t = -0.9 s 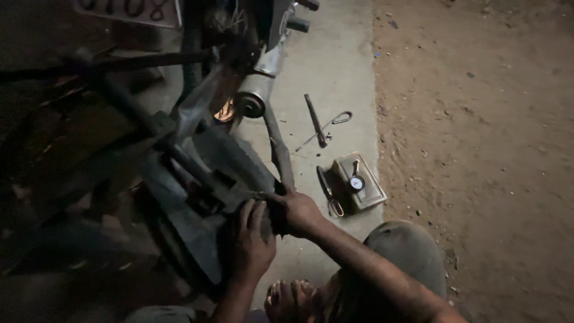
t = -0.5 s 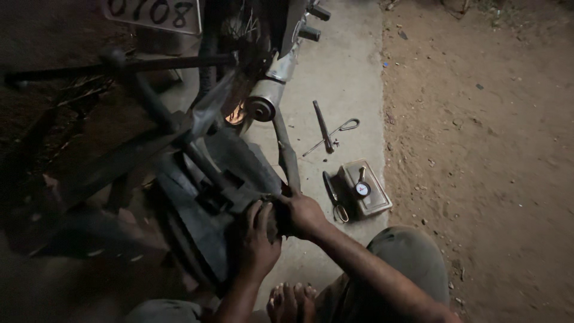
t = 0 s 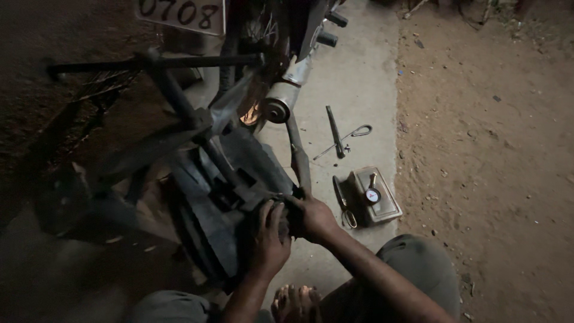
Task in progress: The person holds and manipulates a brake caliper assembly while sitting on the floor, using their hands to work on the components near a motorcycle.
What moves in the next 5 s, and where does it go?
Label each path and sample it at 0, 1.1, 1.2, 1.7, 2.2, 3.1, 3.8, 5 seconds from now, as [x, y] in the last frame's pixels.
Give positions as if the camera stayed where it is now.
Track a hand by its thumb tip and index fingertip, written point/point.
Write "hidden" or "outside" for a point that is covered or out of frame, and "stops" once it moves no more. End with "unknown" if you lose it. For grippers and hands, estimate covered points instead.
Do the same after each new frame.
dark crumpled rag: [289, 221] [288, 218] [288, 219] [288, 220] [293, 218] [302, 213] [269, 213] [329, 191]
left hand: [286, 231]/[280, 204] [286, 231]/[280, 204] [287, 231]/[280, 204] [287, 233]/[281, 204] [288, 233]/[282, 205] [308, 240]/[286, 211] [272, 224]/[263, 197] [291, 233]/[276, 206]
right hand: [291, 225]/[283, 195] [291, 222]/[283, 195] [292, 223]/[283, 195] [293, 224]/[284, 194] [303, 206]/[295, 186] [320, 194]/[299, 186] [308, 207]/[288, 212] [323, 187]/[320, 183]

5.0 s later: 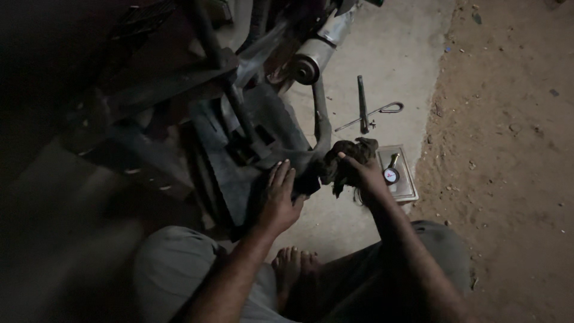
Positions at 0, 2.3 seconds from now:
left hand: [303, 197]/[292, 169] [408, 137]/[392, 127]
right hand: [342, 157]/[341, 152] [459, 126]/[450, 128]

